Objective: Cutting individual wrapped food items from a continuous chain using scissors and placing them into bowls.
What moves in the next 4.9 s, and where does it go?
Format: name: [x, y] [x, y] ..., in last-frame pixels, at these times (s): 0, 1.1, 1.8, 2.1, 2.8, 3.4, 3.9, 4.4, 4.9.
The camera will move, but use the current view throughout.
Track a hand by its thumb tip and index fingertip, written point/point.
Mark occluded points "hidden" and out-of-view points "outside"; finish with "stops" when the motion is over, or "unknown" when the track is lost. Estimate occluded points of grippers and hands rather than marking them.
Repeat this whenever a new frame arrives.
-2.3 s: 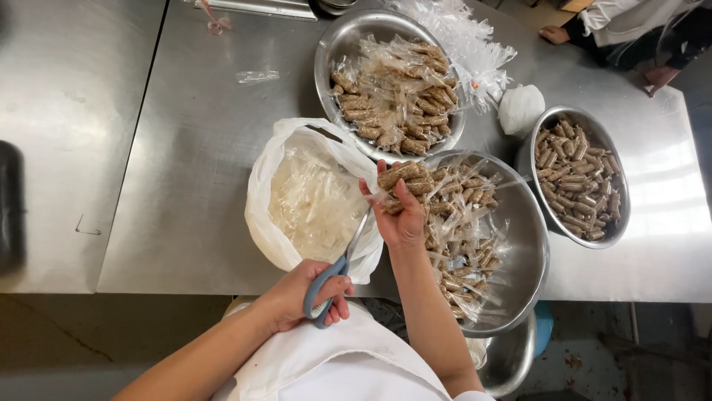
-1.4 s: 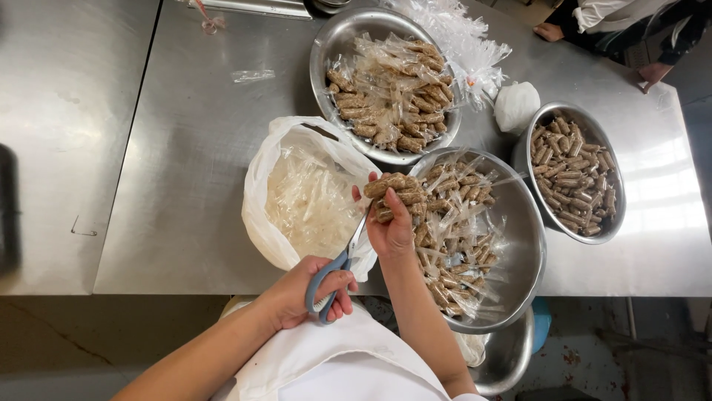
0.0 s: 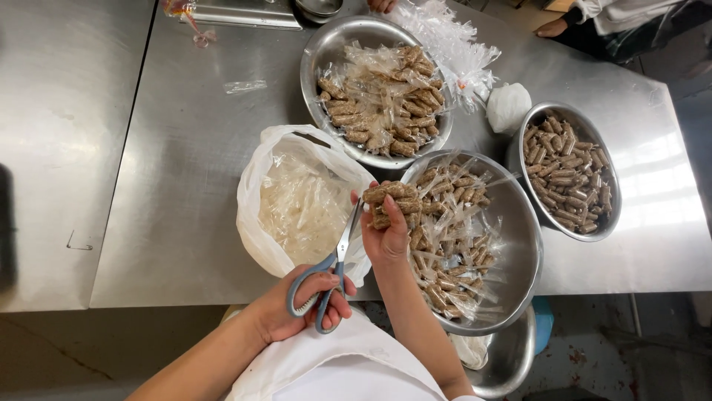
blue-handled scissors: [336, 260] [349, 252] [378, 245] [375, 241] [373, 239] [386, 235] [381, 236] [377, 236] [365, 224]
bunch of wrapped brown rolls: hidden hidden [492, 245] [507, 255] [497, 253] [477, 240] [463, 226] [493, 247] [417, 219]
left hand: [341, 277]/[350, 295] [355, 264]/[356, 280] [384, 258]/[385, 269] [383, 253]/[380, 264] [382, 250]/[379, 262] [398, 247]/[394, 258] unknown
right hand: [385, 199]/[389, 187] [475, 252]/[474, 255] [502, 246]/[499, 248] [505, 259]/[502, 258] [493, 264]/[492, 249] [473, 247]/[482, 243] [453, 226]/[470, 229] [486, 239]/[487, 232] [409, 229]/[406, 204]

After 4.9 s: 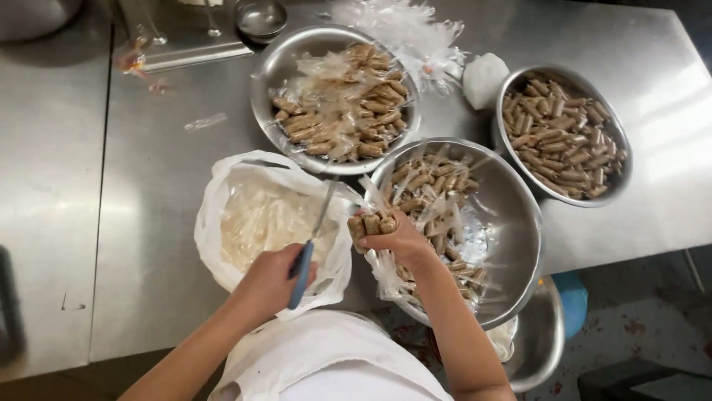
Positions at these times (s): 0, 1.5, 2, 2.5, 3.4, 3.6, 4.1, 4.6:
blue-handled scissors: [309, 245] [251, 299] [248, 309] [253, 305] [248, 302] [226, 294] [298, 296] [302, 296]
bunch of wrapped brown rolls: [372, 227] [310, 237] [305, 242] [304, 246] [302, 255] [313, 226] [338, 191] [341, 203]
left hand: [315, 278]/[316, 277] [252, 333]/[253, 335] [245, 343]/[246, 344] [251, 340]/[251, 340] [247, 329]/[252, 333] [232, 324]/[241, 328] [309, 321]/[312, 335] [312, 322]/[318, 333]
right hand: [361, 241]/[361, 213] [315, 235]/[302, 221] [311, 238]/[297, 225] [310, 240]/[294, 229] [310, 252]/[296, 239] [305, 231]/[303, 216] [342, 182]/[337, 171] [350, 195]/[344, 185]

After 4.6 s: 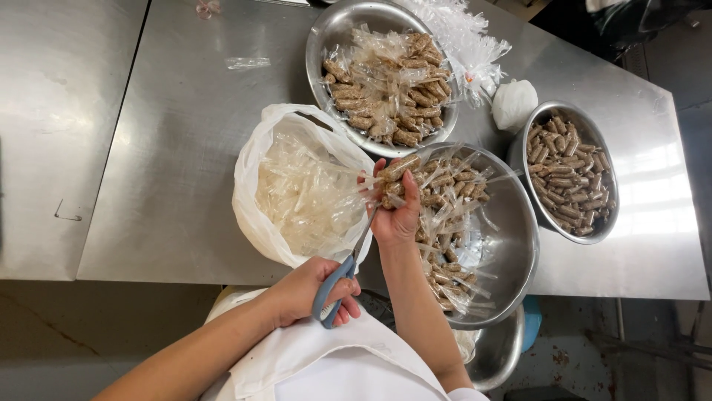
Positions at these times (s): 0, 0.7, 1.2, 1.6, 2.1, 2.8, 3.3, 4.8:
blue-handled scissors: [352, 260] [344, 247] [349, 255] [339, 249] [337, 251] [330, 245] [366, 239] [398, 235]
bunch of wrapped brown rolls: [394, 182] [386, 185] [393, 184] [391, 190] [394, 194] [603, 195] hidden hidden
left hand: [360, 285]/[359, 297] [352, 273]/[350, 286] [354, 284]/[350, 294] [348, 268]/[349, 278] [344, 271]/[347, 283] [336, 265]/[336, 277] [374, 254]/[369, 267] [407, 248]/[403, 251]
right hand: [406, 175]/[400, 165] [388, 178]/[383, 167] [389, 176]/[390, 175] [389, 182]/[393, 175] [396, 186]/[396, 182] [642, 202]/[596, 184] [451, 225]/[458, 224] [485, 191]/[493, 182]

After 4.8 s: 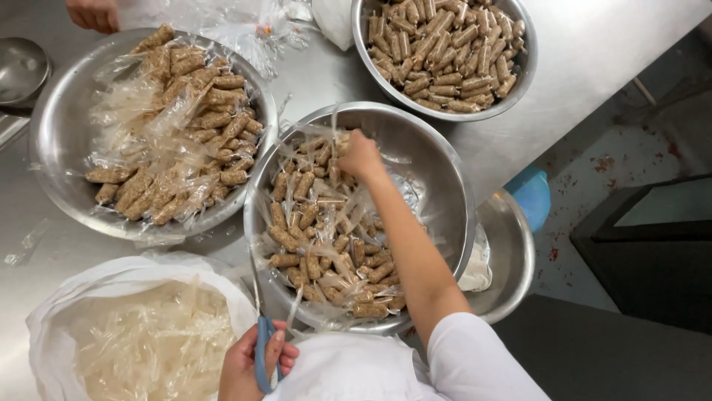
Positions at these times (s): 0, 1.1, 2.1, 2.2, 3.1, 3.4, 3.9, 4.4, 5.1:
blue-handled scissors: [265, 321] [204, 349] outside outside outside outside outside outside outside
bunch of wrapped brown rolls: [344, 145] [412, 174] [169, 361] [166, 360] [185, 374] [189, 341] [188, 360] [145, 305] [164, 309]
left hand: [281, 329]/[286, 326] [228, 362]/[236, 354] outside outside outside outside outside outside outside
right hand: [344, 167]/[348, 145] [395, 172]/[402, 166] [181, 384]/[166, 356] [179, 386]/[171, 360] [198, 396]/[185, 370] [206, 372]/[196, 344] [201, 389]/[195, 359] [130, 302]/[138, 282] [154, 299]/[158, 292]

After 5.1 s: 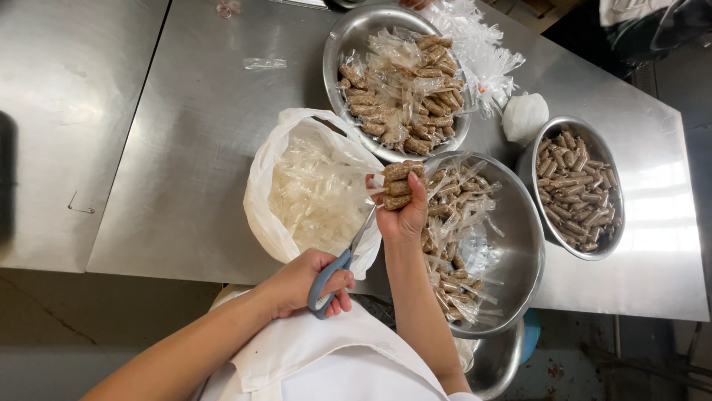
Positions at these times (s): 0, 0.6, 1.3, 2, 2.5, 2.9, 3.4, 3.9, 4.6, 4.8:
blue-handled scissors: [347, 255] [346, 253] [339, 254] [347, 256] [343, 254] [330, 255] [377, 247] [410, 253] [412, 238] [409, 234]
bunch of wrapped brown rolls: [402, 185] [394, 190] [394, 200] [398, 213] [406, 218] [636, 179] hidden hidden hidden hidden
bunch of wrapped brown rolls: hidden hidden hidden hidden hidden hidden hidden [468, 254] [492, 193] [478, 187]
left hand: [356, 280]/[354, 290] [352, 278]/[349, 286] [348, 277]/[348, 285] [350, 280]/[350, 291] [351, 271]/[349, 287] [336, 267]/[337, 278] [383, 263]/[381, 275] [418, 267]/[415, 276] [421, 253]/[417, 260] [420, 250]/[415, 257]
right hand: [408, 175]/[410, 173] [401, 177]/[403, 177] [398, 186]/[402, 188] [405, 205]/[404, 199] [414, 209]/[411, 207] [587, 224]/[582, 220] [445, 245]/[453, 244] [470, 264]/[473, 253] [489, 199]/[494, 190] [478, 200]/[478, 181]

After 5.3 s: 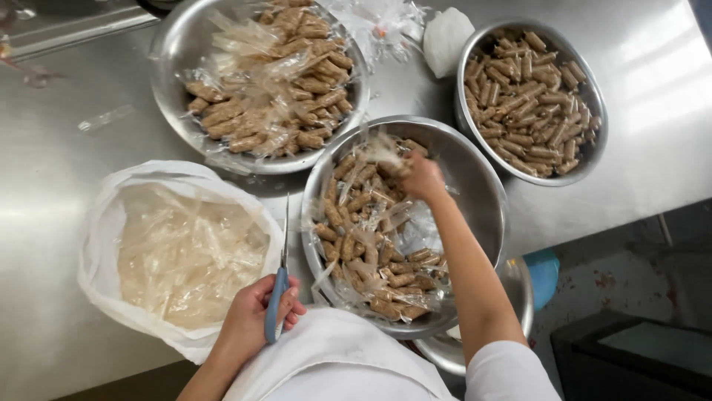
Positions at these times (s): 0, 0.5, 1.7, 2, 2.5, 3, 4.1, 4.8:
blue-handled scissors: [283, 271] [245, 300] [144, 360] [139, 359] [147, 354] [138, 389] [175, 345] [167, 363]
bunch of wrapped brown rolls: [398, 167] [298, 219] [218, 257] [223, 259] [229, 269] [219, 221] [228, 239] [250, 226]
left hand: [296, 294]/[300, 292] [239, 337]/[225, 334] [144, 400]/[149, 396] [138, 400]/[147, 397] [142, 396]/[148, 395] outside [186, 372]/[200, 383] [176, 400]/outside
right hand: [400, 177]/[405, 164] [290, 251]/[289, 212] [227, 277]/[221, 252] [237, 270]/[226, 251] [245, 266]/[223, 256] [209, 218]/[217, 199] [220, 237]/[227, 220] [238, 226]/[245, 209]

